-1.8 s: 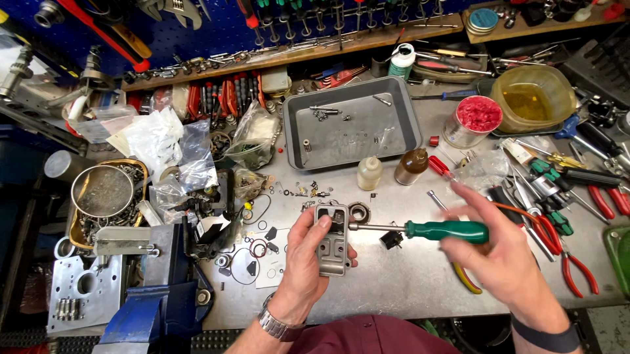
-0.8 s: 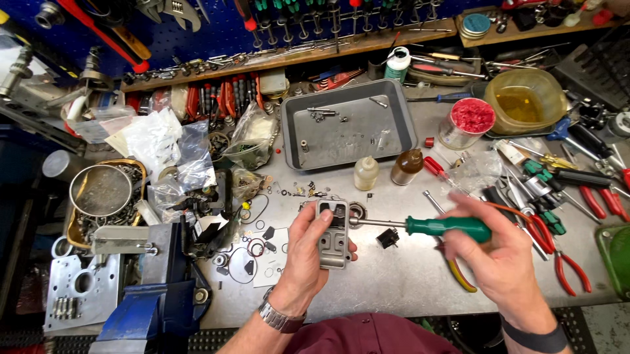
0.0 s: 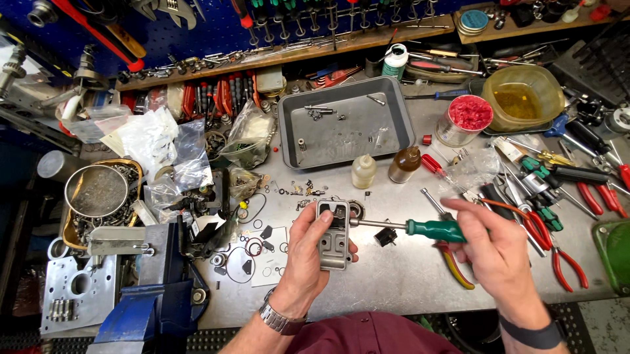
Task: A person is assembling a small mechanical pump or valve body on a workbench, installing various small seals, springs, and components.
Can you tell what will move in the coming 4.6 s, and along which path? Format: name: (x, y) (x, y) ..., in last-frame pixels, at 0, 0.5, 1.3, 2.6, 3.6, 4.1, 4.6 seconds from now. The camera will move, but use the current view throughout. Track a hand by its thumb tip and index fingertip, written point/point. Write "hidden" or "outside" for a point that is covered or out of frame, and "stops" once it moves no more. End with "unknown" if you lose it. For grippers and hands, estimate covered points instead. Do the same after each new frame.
grey cast metal pump housing: (333, 235) (331, 234) (331, 230) (341, 237) (335, 236) (330, 232) (348, 232)
green-handled nut driver: (423, 228) (415, 224) (414, 212) (411, 238) (398, 231) (415, 236) (418, 208)
left hand: (331, 213)/(333, 217) (329, 212)/(331, 217) (327, 208)/(330, 211) (352, 224)/(351, 212) (344, 213)/(341, 214) (320, 209)/(330, 217) (334, 218)/(347, 211)
right hand: (466, 217)/(451, 201) (463, 213)/(443, 203) (437, 236)/(455, 179) (404, 273)/(443, 269) (408, 238)/(417, 236) (417, 256)/(430, 257) (381, 242)/(392, 224)

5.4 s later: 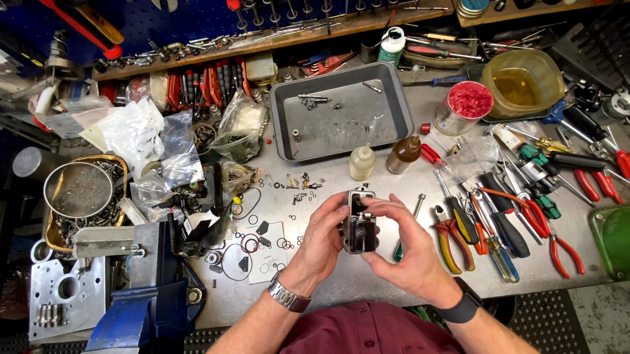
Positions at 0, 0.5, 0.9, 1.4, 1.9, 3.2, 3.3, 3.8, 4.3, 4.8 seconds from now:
grey cast metal pump housing: (361, 220) (362, 221) (363, 213) (370, 230) (373, 236) (237, 313) (226, 310) (217, 303) (213, 305) (205, 302)
black plastic insert block: (361, 234) (366, 238) (373, 226) hidden hidden hidden hidden hidden hidden hidden
thin red O-ring: (250, 243) (250, 243) (250, 243) (250, 243) (250, 243) (250, 243) (250, 243) (250, 243) (248, 242) (229, 264)
left hand: (347, 207)/(354, 196) (349, 206)/(361, 191) (350, 206)/(351, 182) (376, 257)/(370, 225) (374, 274)/(378, 230) (253, 320)/(257, 305) (241, 319)/(245, 305) (230, 314)/(234, 294) (226, 313)/(229, 294) (220, 311)/(223, 293)
right hand: (367, 252)/(373, 213) (371, 257)/(377, 219) (354, 249)/(380, 218) (382, 242)/(383, 211) (384, 247)/(386, 228) (312, 245)/(304, 241) (310, 242)/(304, 238) (268, 246)/(265, 244) (263, 247)/(262, 246) (254, 254)/(247, 249)

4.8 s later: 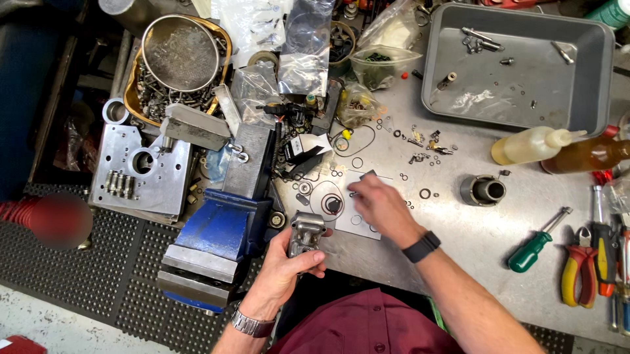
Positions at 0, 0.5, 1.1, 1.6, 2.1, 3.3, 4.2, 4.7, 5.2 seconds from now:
grey cast metal pump housing: (306, 237) (313, 232) (339, 220) (350, 221) (353, 219) (345, 220) (374, 221) (392, 206) (377, 184)
left hand: (326, 255)/(323, 234) (331, 248)/(328, 226) (355, 237)/(351, 221) (375, 243)/(364, 218) (379, 242)/(367, 216) (370, 245)/(352, 223) (378, 232)/(370, 206) (417, 226)/(405, 203) (397, 204)/(388, 184)
right hand: (353, 202)/(345, 193) (359, 192)/(358, 197) (357, 225)/(358, 224) (367, 237)/(373, 229) (370, 229)/(370, 224) (372, 231)/(368, 221) (386, 234)/(386, 230) (439, 183)/(439, 173) (439, 179)/(441, 169)

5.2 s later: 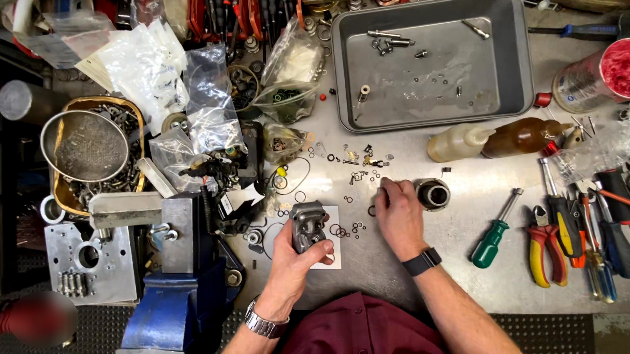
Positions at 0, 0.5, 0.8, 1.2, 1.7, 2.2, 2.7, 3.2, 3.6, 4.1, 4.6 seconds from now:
grey cast metal pump housing: (308, 227) (307, 216) (304, 213) (304, 215) (306, 215) (308, 214) (320, 211) (327, 224) stops
left hand: (329, 245)/(321, 221) (329, 230)/(322, 209) (327, 227)/(318, 206) (327, 228)/(318, 207) (328, 230)/(320, 207) (329, 228)/(321, 204) (338, 232)/(333, 208) (348, 258)/(344, 225) (348, 263)/(344, 226) (348, 262)/(342, 226) (349, 262)/(347, 217)
right hand: (380, 192)/(381, 180) (374, 177)/(375, 158) (369, 177)/(368, 163) (370, 185)/(370, 174) (373, 172)/(374, 168) (366, 173)/(367, 164) (345, 215)/(348, 206) (353, 252)/(342, 235) (345, 251)/(343, 235) (345, 254)/(342, 237) (349, 237)/(348, 236)

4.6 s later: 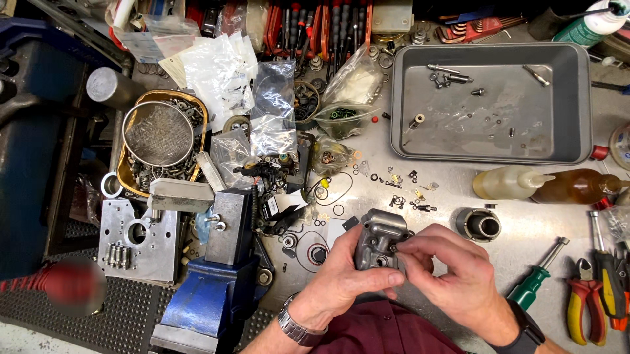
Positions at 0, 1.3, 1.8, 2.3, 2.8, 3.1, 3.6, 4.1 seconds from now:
left hand: (402, 277)/(399, 234) (403, 278)/(399, 238) (392, 273)/(394, 243) (389, 264)/(391, 248) (398, 269)/(396, 242) stops

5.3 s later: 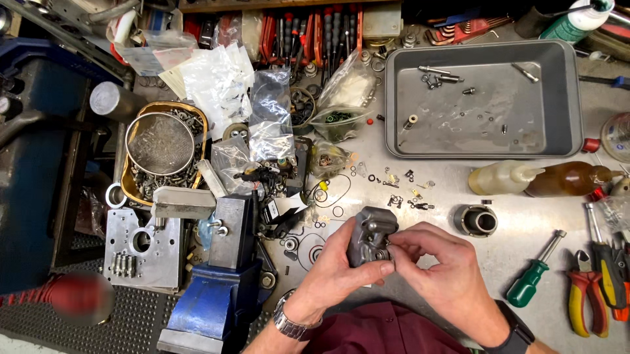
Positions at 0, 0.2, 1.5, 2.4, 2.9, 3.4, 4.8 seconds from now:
grey cast metal pump housing: (373, 238) (375, 241) (378, 244) (365, 240) (358, 231) (355, 229) (345, 225)
left hand: (392, 266)/(388, 226) (394, 269)/(389, 228) (398, 274)/(390, 223) (386, 265)/(378, 235) (377, 257)/(374, 226) (373, 253)/(370, 224) (361, 241)/(358, 218)
right hand: (395, 251)/(391, 245) (394, 253)/(390, 245) (397, 253)/(400, 246) (421, 256)/(420, 246) (433, 222)/(427, 217) (440, 209)/(431, 203) (404, 205)/(400, 193)

